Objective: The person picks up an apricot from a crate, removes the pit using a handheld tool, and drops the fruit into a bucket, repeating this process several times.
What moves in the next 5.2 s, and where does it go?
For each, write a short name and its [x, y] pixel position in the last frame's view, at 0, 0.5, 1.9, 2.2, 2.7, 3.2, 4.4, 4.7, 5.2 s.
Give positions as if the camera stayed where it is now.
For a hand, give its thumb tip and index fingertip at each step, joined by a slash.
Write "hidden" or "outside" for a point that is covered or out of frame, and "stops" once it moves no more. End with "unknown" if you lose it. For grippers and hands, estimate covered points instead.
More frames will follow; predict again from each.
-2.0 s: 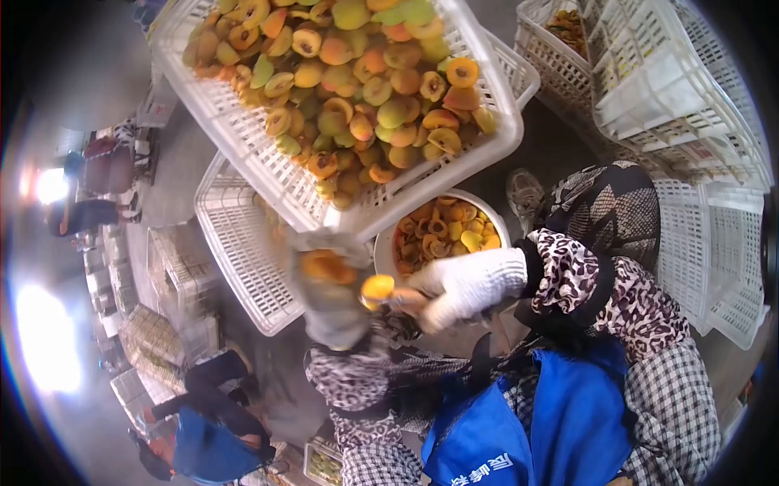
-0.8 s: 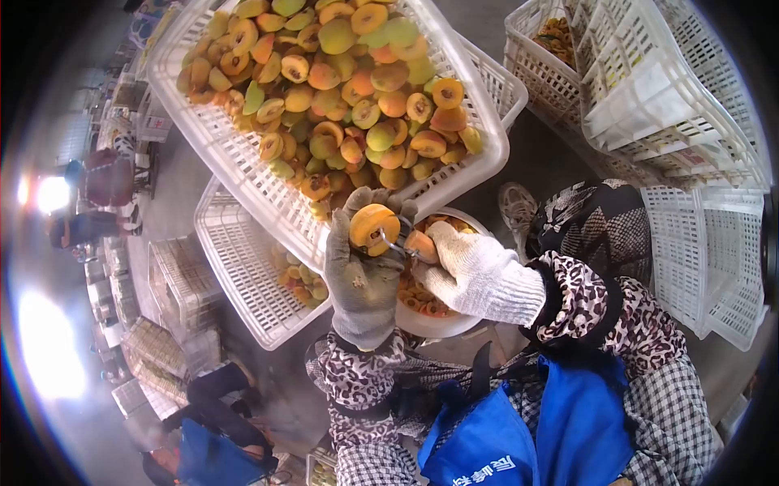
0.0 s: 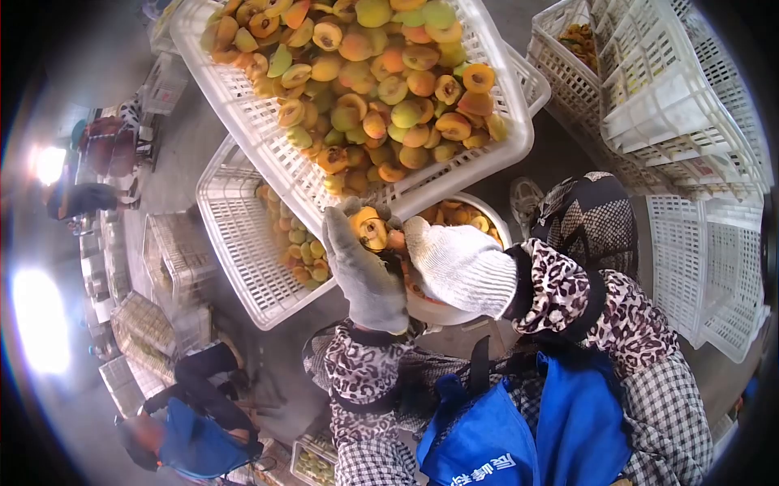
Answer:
wooden-handled pitting tool: [394, 241] [399, 239] hidden [468, 210] [422, 222] [388, 269] [404, 268] [427, 295] [430, 267]
apricot half: hidden hidden hidden [351, 158] [387, 209] [363, 246] [387, 238] [394, 260] hidden
left hand: [330, 214]/[356, 203] [345, 227]/[364, 203] [335, 158]/[322, 150] [352, 160]/[333, 152] [346, 203]/[370, 178] [310, 222]/[354, 217] [344, 208]/[378, 208] [381, 249]/[371, 210] [432, 161]/[409, 152]
right hand: [414, 263]/[421, 245] [415, 265]/[406, 245] [501, 253]/[503, 241] [479, 234]/[485, 215] [427, 254]/[435, 223] [400, 296]/[411, 288] [419, 304]/[418, 309] [452, 304]/[446, 291] [487, 259]/[488, 244]

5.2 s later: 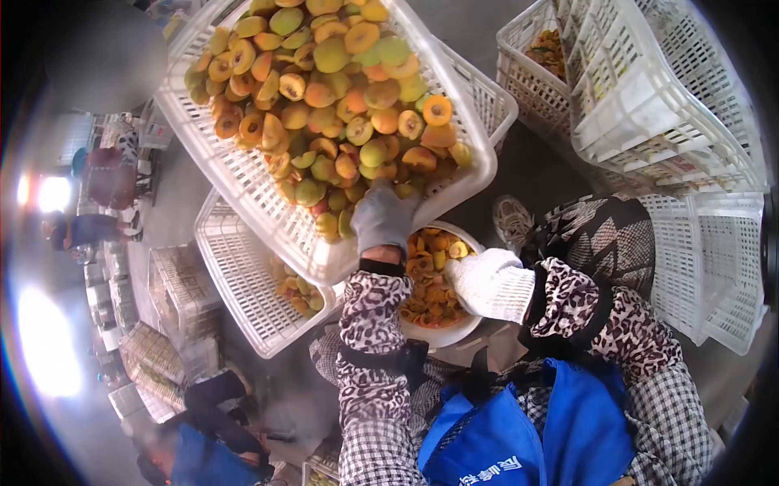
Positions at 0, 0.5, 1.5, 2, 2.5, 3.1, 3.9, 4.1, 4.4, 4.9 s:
wooden-handled pitting tool: [398, 300] [396, 272] [373, 277] [369, 297] [352, 333] [361, 308] [373, 276] [370, 279] [369, 294] [375, 293]
apricot half: hidden [349, 244] [342, 274] [349, 277] [323, 311] hidden hidden hidden hidden hidden
apricot half: hidden hidden hidden hidden hidden [350, 194] [335, 274] [331, 282] [337, 283] [350, 283]
left hand: [401, 196]/[380, 189] [326, 247]/[349, 218] [311, 260]/[334, 241] [317, 249]/[349, 259] [286, 282]/[313, 291] [349, 193]/[338, 185] [327, 258]/[336, 243] [323, 266]/[332, 251] [326, 273]/[323, 250] [322, 256]/[348, 254]
right hand: [456, 288]/[459, 272] [410, 294]/[422, 273] [397, 302]/[395, 277] [380, 325]/[379, 324] [370, 364]/[369, 356] [456, 284]/[458, 271] [390, 300]/[395, 276] [388, 304]/[389, 278] [376, 318]/[386, 306] [387, 318]/[392, 308]

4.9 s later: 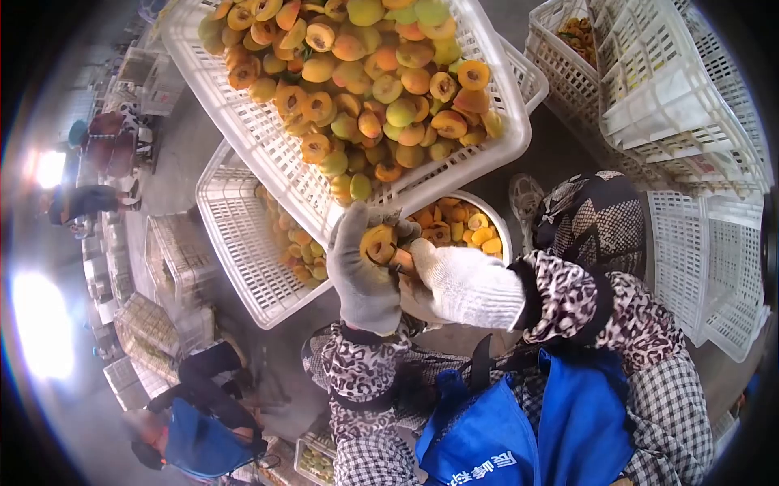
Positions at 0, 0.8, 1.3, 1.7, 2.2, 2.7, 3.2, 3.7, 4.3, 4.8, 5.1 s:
wooden-handled pitting tool: [400, 259] [389, 286] [436, 280] [432, 267] [426, 246] [377, 255] [378, 267] [383, 268] [436, 247] [469, 234] [426, 235]
apricot half: [379, 244] [356, 270] [255, 238] hidden hidden hidden hidden hidden hidden hidden hidden
apricot half: hidden hidden hidden hidden [345, 209] [342, 252] [348, 246] [353, 246] hidden hidden hidden
apricot half: hidden hidden hidden hidden hidden hidden hidden hidden hidden [349, 173] [352, 199]
left hand: [349, 212]/[377, 212] [327, 239]/[361, 246] [253, 220]/[242, 222] [353, 158]/[320, 160] [302, 197]/[335, 176] [356, 233]/[334, 215] [307, 223]/[347, 220] [309, 222]/[345, 216] [261, 234]/[246, 235] [353, 181]/[346, 161] [329, 198]/[347, 166]
right hand: [414, 286]/[417, 275] [407, 319]/[397, 317] [459, 297]/[458, 285] [512, 257]/[522, 252] [444, 263]/[451, 247] [390, 277]/[407, 253] [389, 294]/[390, 289] [399, 305]/[401, 313] [473, 280]/[473, 273] [481, 252]/[489, 234] [435, 262]/[449, 241]

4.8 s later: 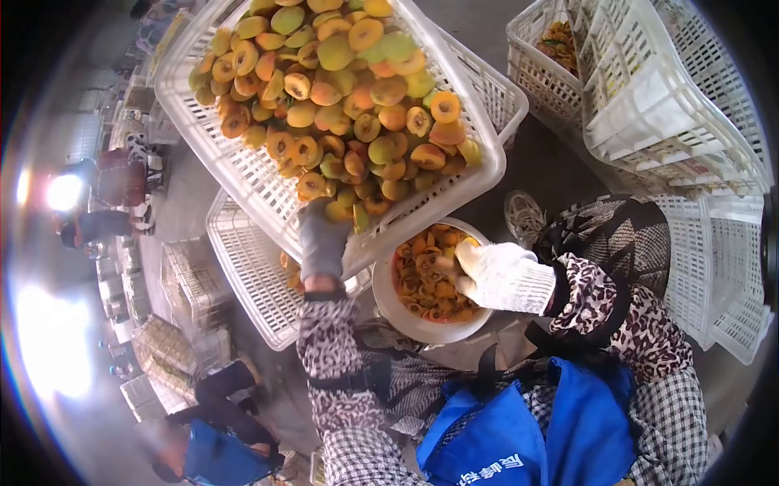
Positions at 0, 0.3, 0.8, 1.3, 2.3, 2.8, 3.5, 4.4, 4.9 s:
wooden-handled pitting tool: [448, 265] [401, 271] [365, 277] [362, 288] [367, 298] [364, 311] hidden [374, 287] [361, 287]
apricot half: [338, 210] [333, 243] [332, 269] [325, 272] [338, 290] [335, 296] hidden hidden hidden
apricot half: hidden hidden hidden hidden hidden hidden hidden [332, 259] [332, 288]
left hand: [342, 218]/[335, 199] [312, 244]/[328, 212] [304, 266]/[322, 235] [277, 271]/[315, 240] [290, 262]/[341, 266] [296, 259]/[323, 277] [353, 221]/[338, 210] [287, 261]/[319, 234] [296, 270]/[331, 257]
right hand: [459, 282]/[467, 263] [411, 296]/[425, 275] [374, 300]/[383, 289] [370, 313]/[377, 290] [379, 320]/[389, 320] [379, 340]/[382, 342] [490, 286]/[491, 275] [386, 305]/[397, 288] [385, 302]/[385, 281]

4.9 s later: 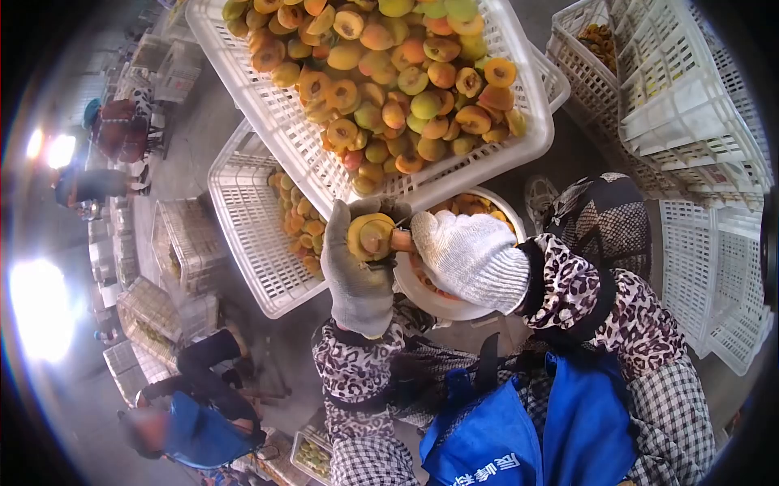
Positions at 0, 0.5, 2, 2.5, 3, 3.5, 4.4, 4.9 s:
wooden-handled pitting tool: [400, 241] [409, 255] [415, 247] [408, 264] [450, 232] [485, 205] [412, 238] [407, 257]
apricot half: [370, 237] [378, 241] [387, 230] [394, 242] hidden hidden hidden hidden
apricot half: hidden hidden hidden hidden hidden [358, 138] [380, 221] [383, 228]
left hand: [330, 211]/[372, 202] [350, 210]/[387, 208] [349, 190]/[383, 190] [367, 189]/[387, 217] [292, 187]/[282, 178] [356, 136]/[346, 125] [341, 192]/[386, 192] [338, 192]/[384, 195]
right hand: [427, 260]/[428, 236] [421, 282]/[424, 283] [425, 273]/[429, 265] [422, 300]/[418, 304] [508, 260]/[511, 250] [493, 239]/[498, 214] [423, 261]/[432, 243] [420, 287]/[423, 279]

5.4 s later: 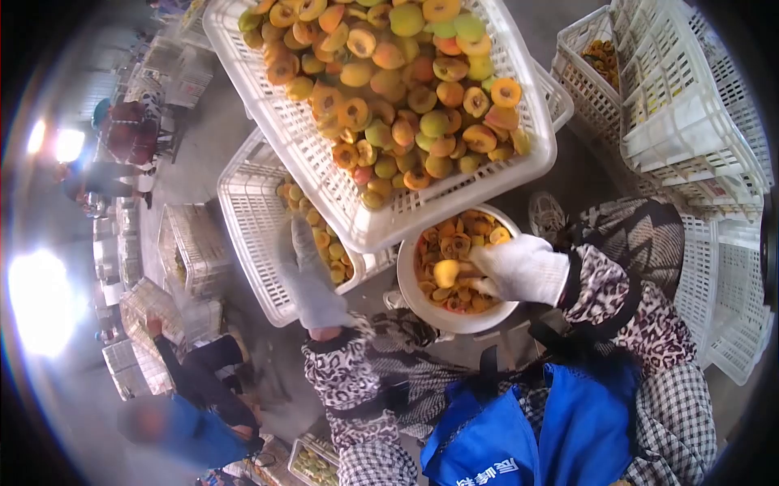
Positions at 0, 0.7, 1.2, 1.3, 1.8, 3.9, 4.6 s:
wooden-handled pitting tool: [469, 271] [483, 237] [439, 246] [430, 249] [413, 253] [471, 285] [493, 232]
apricot half: hidden [363, 132] [396, 220] [387, 227] [389, 242] [315, 238] hidden
left hand: [298, 224]/[303, 219] [373, 135]/[354, 122] [359, 212]/[392, 186] [347, 218]/[383, 194] [375, 226]/[390, 214] [333, 220]/[334, 208] [433, 136]/[425, 119]
right hand: [482, 280]/[487, 269] [499, 256]/[507, 240] [449, 271]/[461, 251] [443, 271]/[451, 252] [428, 278]/[439, 255] [490, 303]/[488, 289] [505, 251]/[515, 234]

